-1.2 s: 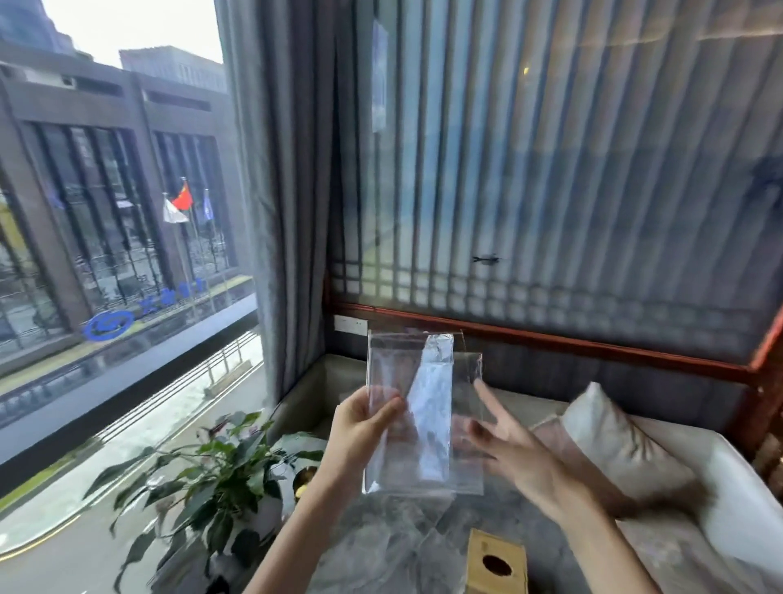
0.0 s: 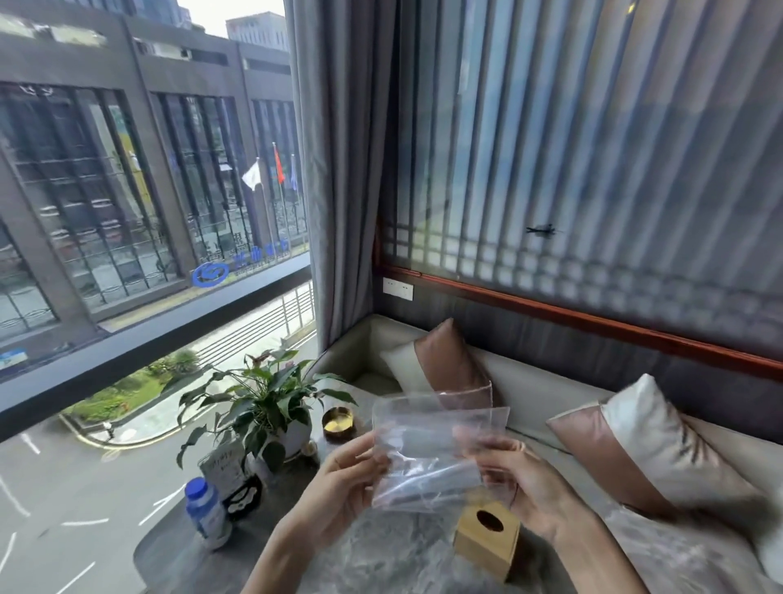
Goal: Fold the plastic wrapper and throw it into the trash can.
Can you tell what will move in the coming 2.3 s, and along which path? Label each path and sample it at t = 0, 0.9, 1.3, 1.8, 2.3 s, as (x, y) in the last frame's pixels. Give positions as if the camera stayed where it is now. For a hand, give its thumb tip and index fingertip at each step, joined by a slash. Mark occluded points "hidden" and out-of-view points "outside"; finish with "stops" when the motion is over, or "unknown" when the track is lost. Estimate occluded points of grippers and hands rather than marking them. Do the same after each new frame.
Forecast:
clear plastic wrapper: (434, 453) outside outside outside hidden
left hand: (390, 468)/(404, 444) outside outside outside outside
right hand: (467, 464)/(453, 445) outside outside outside outside

